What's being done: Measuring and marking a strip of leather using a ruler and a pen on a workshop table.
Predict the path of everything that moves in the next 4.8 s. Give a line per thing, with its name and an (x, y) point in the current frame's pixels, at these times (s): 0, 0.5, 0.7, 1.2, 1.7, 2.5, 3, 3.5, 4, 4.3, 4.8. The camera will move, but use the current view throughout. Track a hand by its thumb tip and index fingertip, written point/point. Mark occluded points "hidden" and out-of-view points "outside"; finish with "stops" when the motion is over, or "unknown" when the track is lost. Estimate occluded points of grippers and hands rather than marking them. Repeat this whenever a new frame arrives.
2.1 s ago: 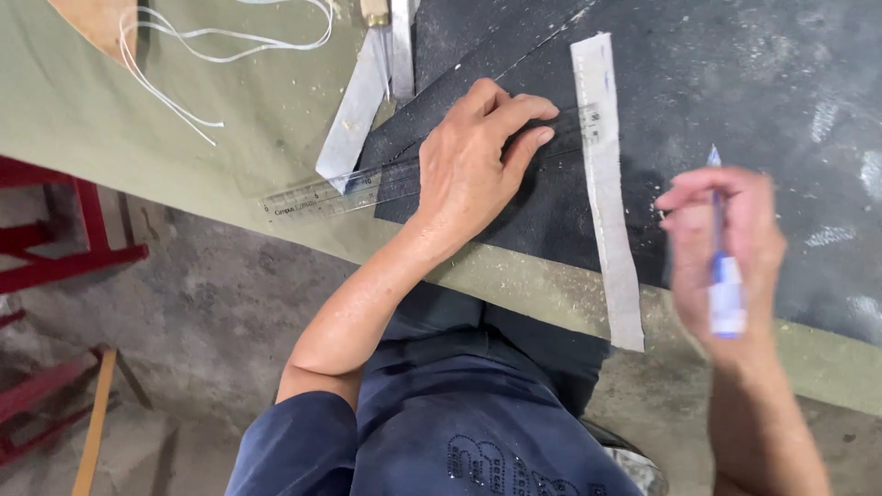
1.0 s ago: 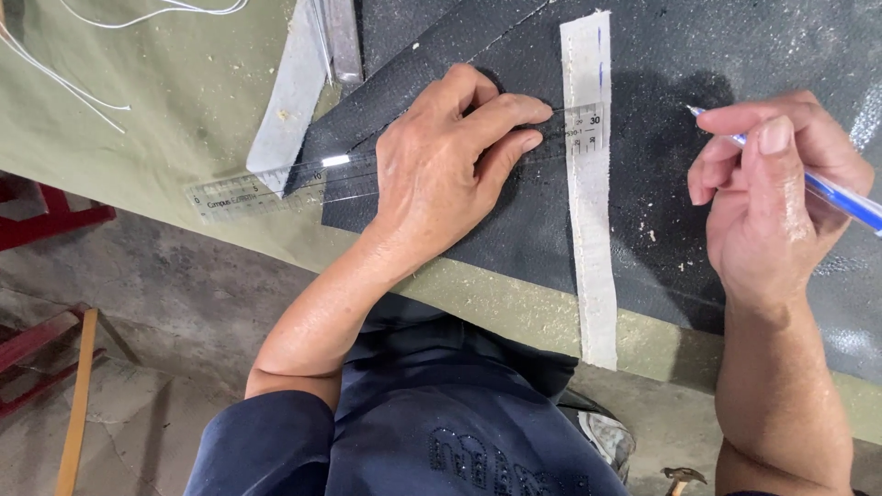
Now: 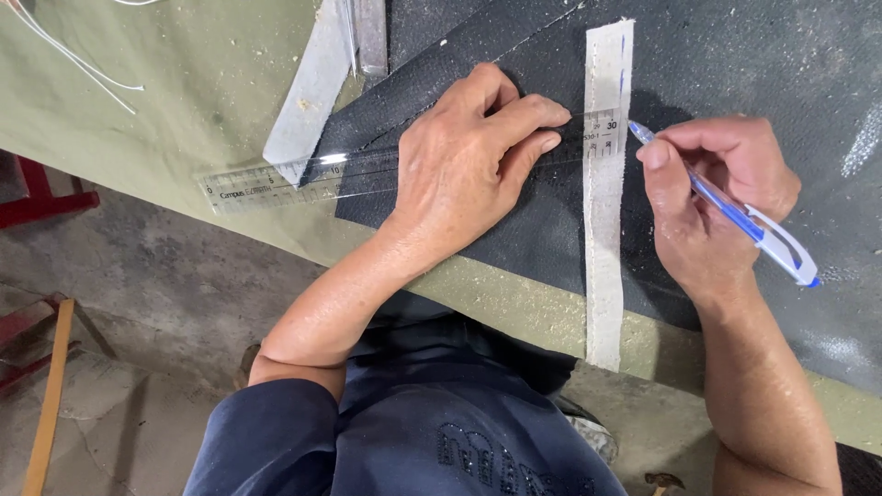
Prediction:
blue and white ballpoint pen: (725, 205) (709, 215) (715, 209) (719, 204) (803, 212) (831, 359) (847, 386) (820, 379) (817, 375) stops
clear plastic ruler: (413, 164) (408, 166) (407, 164) (406, 165) (409, 167) (407, 169) (404, 172) stops
left hand: (552, 125)/(559, 118) (551, 122)/(551, 130) (552, 119)/(550, 129) (551, 123)/(552, 129) (552, 124)/(554, 127) (545, 134)/(552, 130) (548, 136)/(553, 137) (548, 137)/(557, 134) (556, 142)/(555, 132) stops
right hand: (657, 142)/(670, 144) (646, 142)/(654, 160) (648, 137)/(656, 156) (648, 136)/(655, 151) (736, 144)/(727, 140) (823, 302)/(802, 290) (878, 321)/(854, 303) (850, 312)/(830, 291) (848, 311)/(826, 288) (847, 311)/(819, 288) (840, 311)/(818, 286)

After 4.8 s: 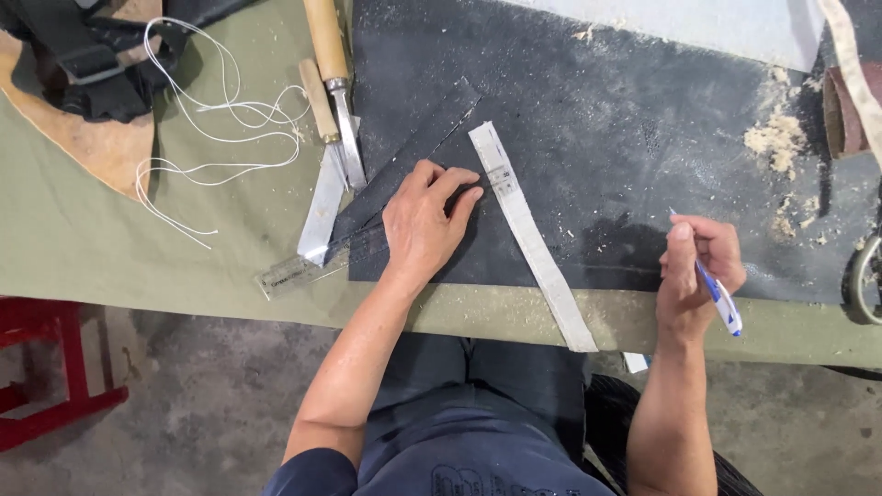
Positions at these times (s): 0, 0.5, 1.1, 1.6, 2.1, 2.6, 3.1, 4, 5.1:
blue and white ballpoint pen: (706, 276) (705, 277) (703, 277) (706, 277) (703, 276) (583, 249) (671, 261) (651, 260) (611, 196)
left hand: (475, 185)/(474, 179) (478, 190)/(474, 182) (477, 188)/(475, 178) (479, 188)/(475, 176) (479, 189)/(472, 177) (480, 193)/(471, 181) (481, 193)/(472, 180) (488, 205)/(472, 179) (488, 216)/(471, 189)
right hand: (687, 228)/(677, 224) (686, 221)/(673, 221) (684, 226)/(672, 223) (683, 225)/(675, 222) (677, 225)/(672, 222) (549, 216)/(536, 206) (649, 216)/(631, 210) (628, 220)/(621, 214) (550, 175)/(551, 180)

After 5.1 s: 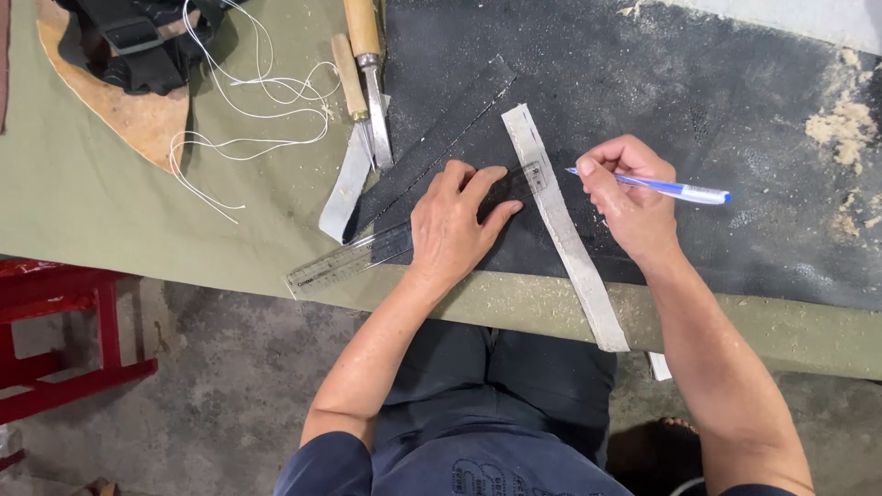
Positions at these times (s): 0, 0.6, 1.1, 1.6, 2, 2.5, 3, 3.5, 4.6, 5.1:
clear plastic ruler: (418, 230) (432, 239) (428, 245) (429, 245) (452, 198) (469, 155) (436, 203) stops
white leather strip with pen marks: (562, 230) (562, 230) (562, 230) (562, 230) (569, 232) (569, 227) (572, 209) stops
left hand: (515, 203)/(499, 174) (519, 199)/(514, 188) (520, 201)/(514, 191) (526, 205)/(517, 193) (533, 164)/(507, 135) (522, 114)/(528, 104) (529, 159)/(523, 143) (531, 170)/(527, 159) stops
right hand: (584, 160)/(585, 167) (579, 165)/(587, 172) (578, 167)/(585, 173) (578, 163)/(583, 171) (579, 160)/(585, 172) (590, 153)/(594, 166) (607, 142)/(604, 152) (603, 144)/(602, 154) (595, 149)/(597, 159) (592, 149)/(595, 160)

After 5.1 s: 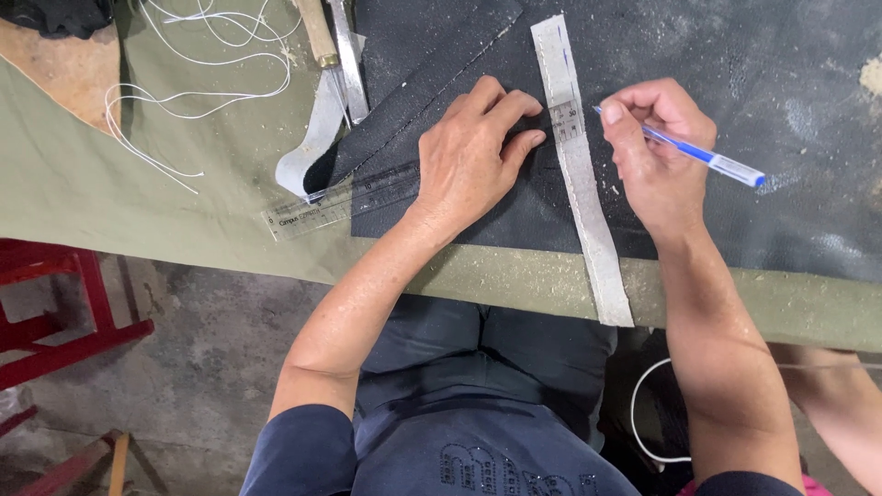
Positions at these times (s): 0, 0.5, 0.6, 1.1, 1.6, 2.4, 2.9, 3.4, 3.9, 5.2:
right hand: (608, 103)/(610, 116) (635, 88)/(637, 89) (632, 93)/(626, 97) (620, 105)/(628, 118) stops

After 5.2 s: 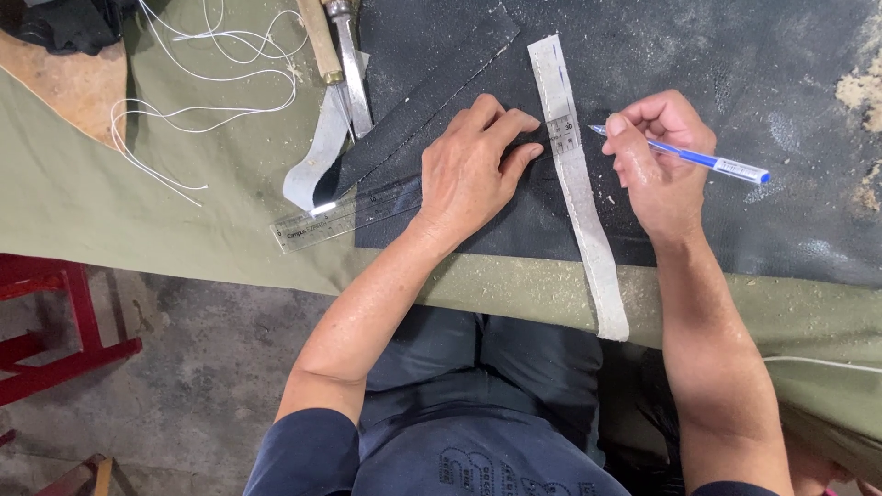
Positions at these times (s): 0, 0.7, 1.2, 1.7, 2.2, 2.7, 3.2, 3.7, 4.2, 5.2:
right hand: (616, 118)/(620, 129) (617, 117)/(620, 130) (615, 117)/(620, 131) (613, 119)/(620, 132) (610, 121)/(617, 135) (608, 119)/(614, 131) (608, 116)/(614, 129) (607, 116)/(613, 129) (606, 116)/(613, 128) (594, 113)/(605, 127)

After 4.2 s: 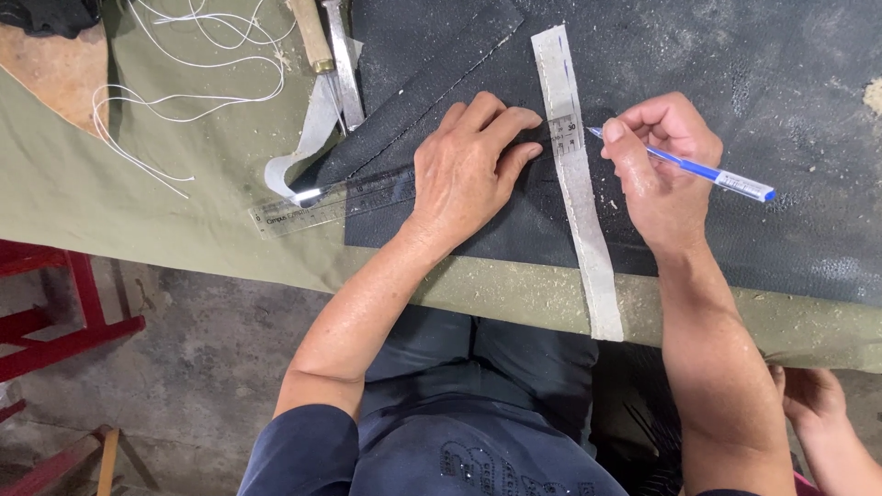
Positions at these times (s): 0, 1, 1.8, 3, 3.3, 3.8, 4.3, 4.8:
blue and white ballpoint pen: (682, 164) (672, 159) (670, 155) (664, 156) (664, 155) (666, 211) (622, 292) (635, 301)
clear plastic ruler: (416, 176) (418, 180) (416, 176) (416, 175) (416, 174) (419, 176) (384, 219) (386, 216)
left hand: (536, 145)/(534, 125) (537, 139)/(531, 130) (538, 141)/(529, 130) (536, 139)/(530, 130) (536, 139)/(529, 129) (516, 131)/(510, 115) (484, 179)/(480, 158) (485, 178)/(482, 160)
right hand: (612, 117)/(619, 130) (599, 114)/(610, 129) (591, 118)/(602, 130) (592, 117)/(599, 135) (593, 117)/(599, 138) (625, 160)/(608, 152) (592, 247)/(591, 236) (592, 262)/(612, 252)

